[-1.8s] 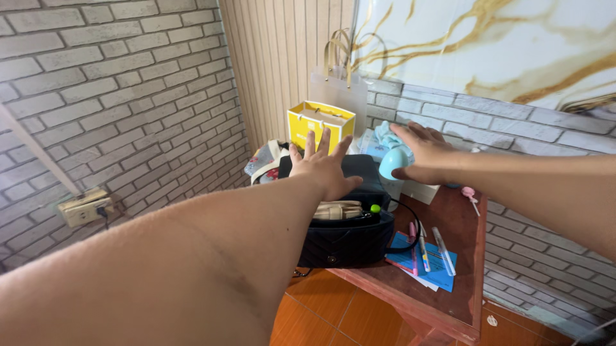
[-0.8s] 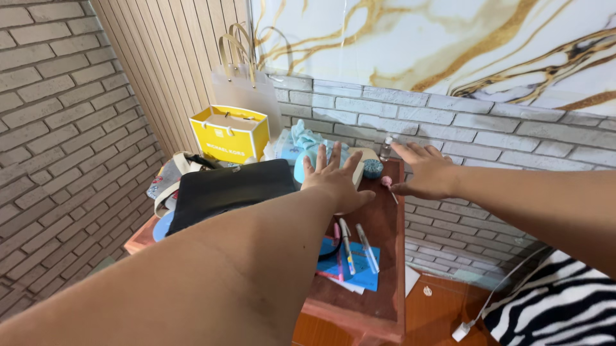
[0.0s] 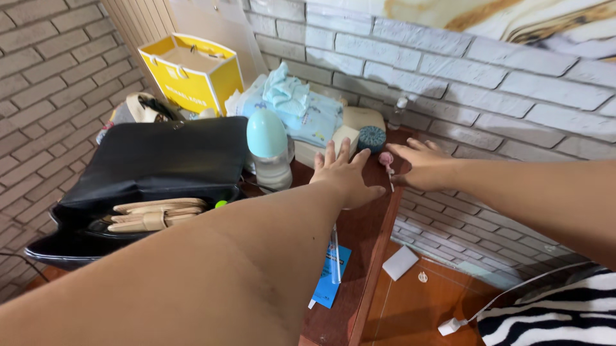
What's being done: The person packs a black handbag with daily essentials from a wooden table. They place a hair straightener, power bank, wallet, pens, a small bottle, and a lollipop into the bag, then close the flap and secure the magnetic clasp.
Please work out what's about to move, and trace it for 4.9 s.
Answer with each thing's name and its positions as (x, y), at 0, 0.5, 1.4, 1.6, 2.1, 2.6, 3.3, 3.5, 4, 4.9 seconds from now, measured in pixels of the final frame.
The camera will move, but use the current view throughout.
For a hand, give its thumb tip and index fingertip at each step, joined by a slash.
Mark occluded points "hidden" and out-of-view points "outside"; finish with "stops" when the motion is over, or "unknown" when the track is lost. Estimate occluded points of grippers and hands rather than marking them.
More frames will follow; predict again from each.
pink lollipop: (386, 161) (389, 151) (397, 130) (387, 112) (216, 123) (158, 166) (170, 234) (162, 253) hidden hidden
left hand: (383, 194)/(366, 147) (363, 201)/(359, 162) (365, 168)/(367, 117) (333, 163)/(334, 100) (90, 208)/(77, 114) (40, 280)/(58, 217) (102, 301)/(117, 251) (103, 305)/(120, 248) (106, 287)/(121, 250) (50, 263)/(34, 167)
right hand: (391, 182)/(390, 145) (378, 182)/(374, 158) (394, 136)/(390, 128) (382, 128)/(376, 110) (199, 140)/(187, 123) (151, 184)/(127, 159) (158, 255)/(143, 237) (147, 273)/(128, 259) (151, 270)/(136, 250) (164, 209)/(172, 139)

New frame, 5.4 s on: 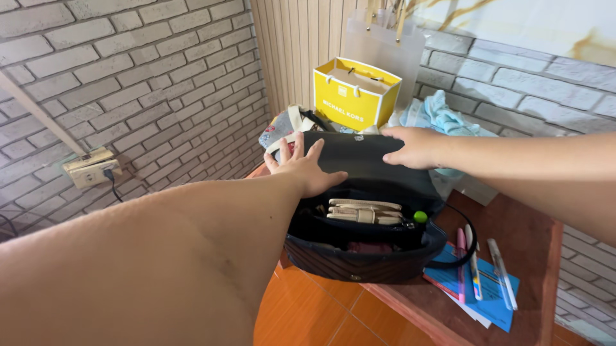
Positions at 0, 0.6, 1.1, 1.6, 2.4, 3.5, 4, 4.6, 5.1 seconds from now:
black quilted handbag: (364, 210) (364, 210) (364, 210) (364, 210) (359, 220) (363, 214) (367, 215) (365, 197) (370, 198)
left hand: (345, 178)/(318, 139) (303, 162)/(302, 160) (296, 151)/(301, 143) (298, 142)/(296, 136) (290, 248)/(299, 238) (306, 237)/(304, 224) (306, 229)/(297, 213) (312, 222)/(300, 213) (297, 217)/(303, 211)
right hand: (387, 160)/(385, 133) (389, 147)/(385, 134) (399, 114)/(397, 110) (412, 107)/(413, 103) (417, 198)/(419, 185) (420, 255)/(421, 243) (429, 222)/(431, 226) (429, 185)/(417, 194) (407, 216)/(395, 215)

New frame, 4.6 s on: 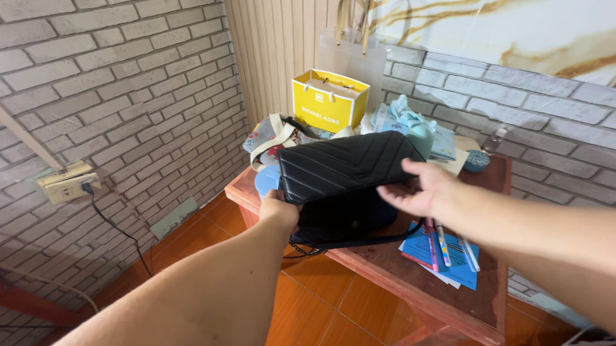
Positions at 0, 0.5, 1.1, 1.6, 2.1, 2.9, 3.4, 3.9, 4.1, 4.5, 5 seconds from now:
black quilted handbag: (346, 187) (353, 189) (358, 201) (358, 198) (353, 202) (355, 202) (358, 206) (357, 202) (359, 185) (362, 166) (376, 159)
left hand: (301, 205)/(289, 198) (286, 203)/(291, 198) (292, 196)/(297, 200) (291, 197)/(293, 200) (284, 175)/(288, 193) (298, 183)/(299, 185) (297, 191)/(293, 189) (292, 183)/(291, 181) (290, 162)/(280, 165) (286, 129)/(285, 132) (294, 99)/(300, 110)
right hand: (402, 163)/(393, 174) (385, 192)/(375, 192) (373, 227)/(367, 226) (362, 223)/(360, 227) (407, 173)/(423, 173) (400, 155)/(404, 174) (403, 164)/(405, 185) (404, 160)/(410, 172) (411, 135)/(415, 149) (430, 109)/(436, 122) (472, 102)/(459, 113)

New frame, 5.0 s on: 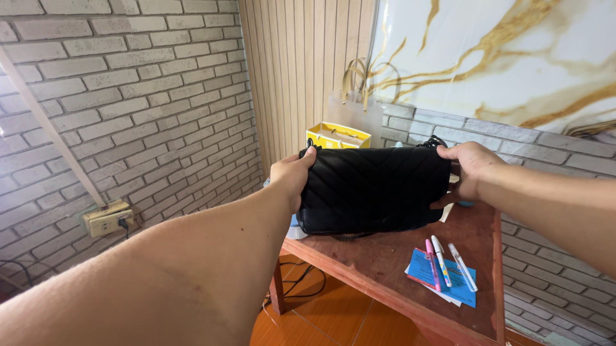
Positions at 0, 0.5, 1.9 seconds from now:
black quilted handbag: (373, 190) (429, 180) outside
left hand: (313, 147)/(316, 155) (370, 127)/(360, 135) outside
right hand: (438, 148)/(432, 156) (515, 140)/(504, 149) unknown

